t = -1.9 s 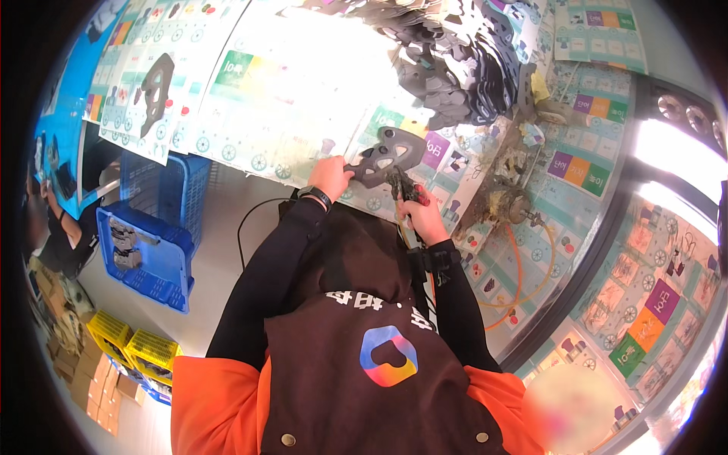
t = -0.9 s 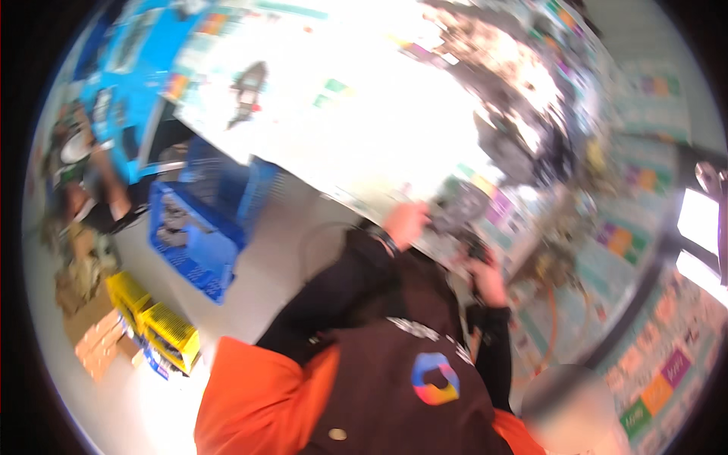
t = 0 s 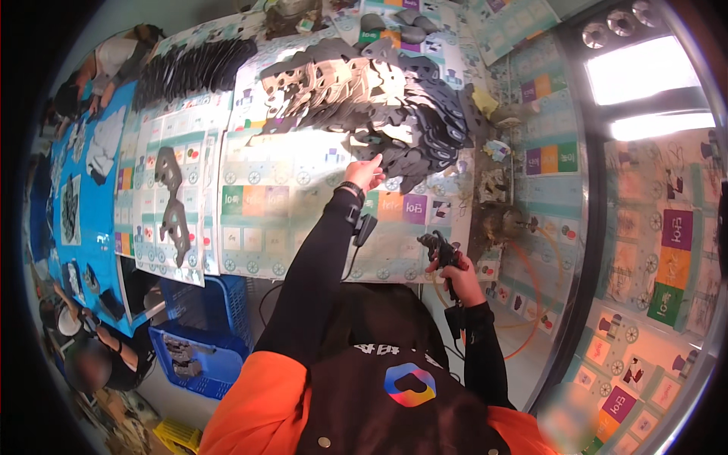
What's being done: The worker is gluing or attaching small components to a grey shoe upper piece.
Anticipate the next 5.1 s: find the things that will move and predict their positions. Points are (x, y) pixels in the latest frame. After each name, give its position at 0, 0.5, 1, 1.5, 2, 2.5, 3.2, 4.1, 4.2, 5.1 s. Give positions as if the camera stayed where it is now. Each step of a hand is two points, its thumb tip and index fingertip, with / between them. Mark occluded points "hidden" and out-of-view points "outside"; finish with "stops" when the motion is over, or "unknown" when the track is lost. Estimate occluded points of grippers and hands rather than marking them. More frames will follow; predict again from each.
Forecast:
glue spray gun: (440, 250) (440, 265) (402, 266) (392, 266) (392, 265) (402, 257) (412, 243) (414, 231) (413, 232) (412, 241)
grey shoe upper piece: (392, 159) (376, 211) (378, 234) stops
left hand: (379, 154)/(378, 165) (352, 240)/(351, 243) (361, 260)/(355, 264) stops
right hand: (444, 271)/(437, 257) (443, 283)/(437, 269) (409, 282)/(400, 273) (400, 278)/(395, 272) (400, 277)/(395, 274) (407, 272)/(403, 267) (414, 258)/(410, 252) (416, 249)/(413, 241) (414, 250)/(411, 241) (413, 254)/(409, 249)

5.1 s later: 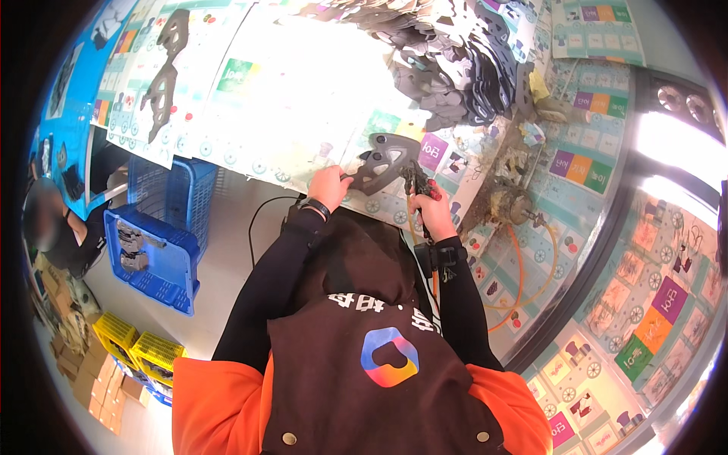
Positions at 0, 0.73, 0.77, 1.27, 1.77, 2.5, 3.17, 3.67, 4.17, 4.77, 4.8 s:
glue spray gun: (419, 182) (401, 188) (401, 188) (399, 190) (392, 195) (455, 191) (454, 204) (437, 223) (398, 204) (388, 204) (389, 204)
grey shoe upper piece: (384, 160) (385, 161) (385, 161) (385, 159) (386, 159) (167, 39) (135, 68) stops
grey shoe upper piece: hidden hidden hidden hidden hidden hidden (435, 85) (398, 154) (387, 165) stops
left hand: (351, 179)/(342, 180) (352, 180)/(343, 179) (352, 180)/(343, 179) (352, 178)/(342, 178) (352, 179)/(342, 179) (141, 66)/(147, 63) (423, 72)/(412, 73) (359, 160)/(352, 166) (350, 181)/(340, 183) (354, 186)/(342, 184) (354, 186)/(342, 184)
right hand: (415, 196)/(413, 189) (397, 204)/(396, 195) (398, 205)/(396, 196) (396, 208)/(395, 200) (393, 211)/(390, 204) (456, 209)/(448, 189) (447, 227)/(444, 207) (433, 243)/(430, 224) (399, 222)/(394, 213) (393, 221)/(389, 215) (392, 221)/(389, 215)

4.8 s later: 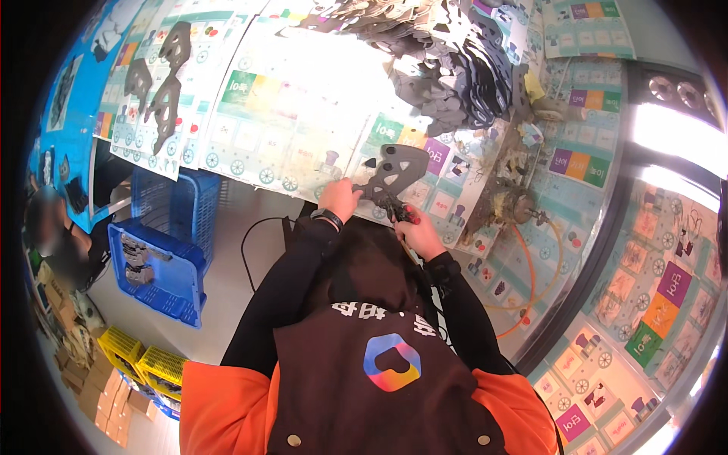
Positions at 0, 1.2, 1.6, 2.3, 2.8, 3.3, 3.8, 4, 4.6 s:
glue spray gun: (396, 209) (423, 195) (432, 190) (436, 184) (423, 185) (424, 191) (413, 193) (410, 196) (410, 202)
right hand: (400, 226)/(396, 220) (420, 214)/(418, 206) (427, 205)/(425, 197) (429, 201)/(428, 191) (420, 200)/(418, 192) (421, 211)/(420, 201) (410, 211)/(408, 203) (408, 214)/(406, 204) (407, 220)/(405, 212)

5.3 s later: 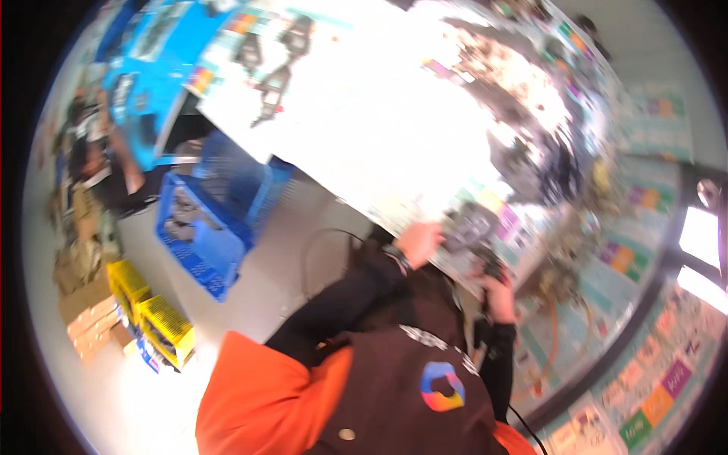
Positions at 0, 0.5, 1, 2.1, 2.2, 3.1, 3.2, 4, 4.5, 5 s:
glue spray gun: (490, 264) (522, 256) (524, 280) (476, 267) (470, 266) (458, 263) (459, 262) (479, 260) (487, 257) (499, 253)
grey shoe upper piece: (469, 226) (326, 16) (314, 14) stops
grey shoe upper piece: hidden hidden (518, 172) (463, 229) stops
left hand: (441, 238)/(434, 237) (335, 61)/(328, 73) (512, 159)/(501, 153) (424, 241)/(417, 235) (424, 236)/(421, 231) (422, 242)/(431, 238) stops
right hand: (482, 281)/(480, 264) (516, 278)/(514, 260) (515, 298)/(518, 278) (475, 285)/(470, 273) (469, 283)/(465, 270) (457, 277)/(455, 270) (458, 277)/(456, 270) (473, 276)/(472, 267) (479, 272)/(479, 264) (489, 268)/(491, 259)

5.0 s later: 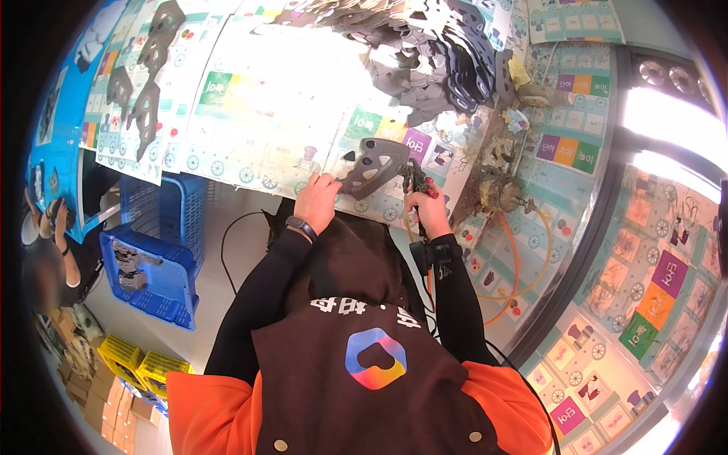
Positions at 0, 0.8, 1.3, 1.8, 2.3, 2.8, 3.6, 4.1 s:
glue spray gun: (417, 180) (409, 173) (406, 179) (405, 184) (392, 190) (390, 195) (403, 195) (430, 171)
grey shoe upper piece: (375, 165) (375, 165) (374, 166) (375, 166) (375, 166) (375, 165) (374, 164) (123, 65)
left hand: (331, 194)/(339, 188) (330, 193)/(339, 186) (330, 195)/(339, 187) (331, 194)/(340, 187) (331, 195)/(340, 187) (332, 195)/(340, 189) (344, 184)/(346, 180) (140, 106)/(140, 100)
right hand: (412, 199)/(411, 189) (406, 191)/(405, 182) (405, 196)/(401, 189) (402, 199)/(399, 193) (388, 205)/(386, 196) (391, 213)/(388, 204) (403, 213)/(395, 195) (437, 197)/(430, 175)

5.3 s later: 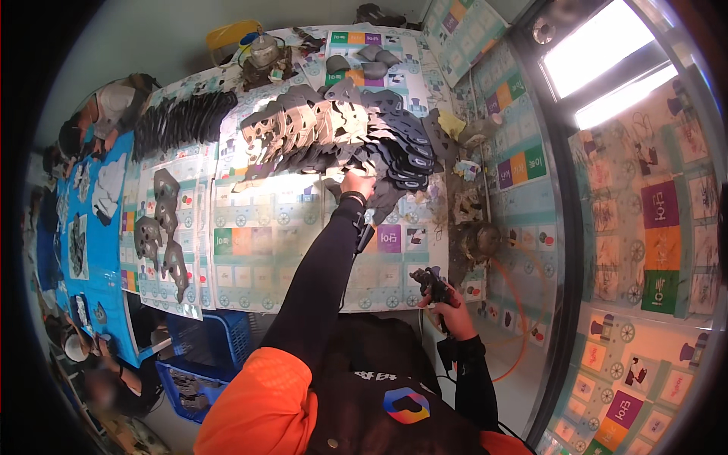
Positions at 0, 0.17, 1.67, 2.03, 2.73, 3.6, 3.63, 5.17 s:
glue spray gun: (436, 288) (436, 289) (434, 280) (394, 289) (377, 296) (376, 295) (377, 295) (401, 267)
grey shoe upper piece: (381, 189) (380, 187) (356, 265) (367, 268) hidden (368, 266) stops
left hand: (374, 177)/(369, 180) (374, 177)/(369, 178) (312, 278)/(318, 273) (341, 288)/(337, 284) unknown
right hand: (435, 307)/(430, 292) (436, 307)/(432, 293) (436, 299)/(428, 285) (402, 304)/(394, 294) (383, 307)/(378, 301) (383, 307)/(378, 302) (383, 307)/(378, 302) (403, 283)/(400, 277)

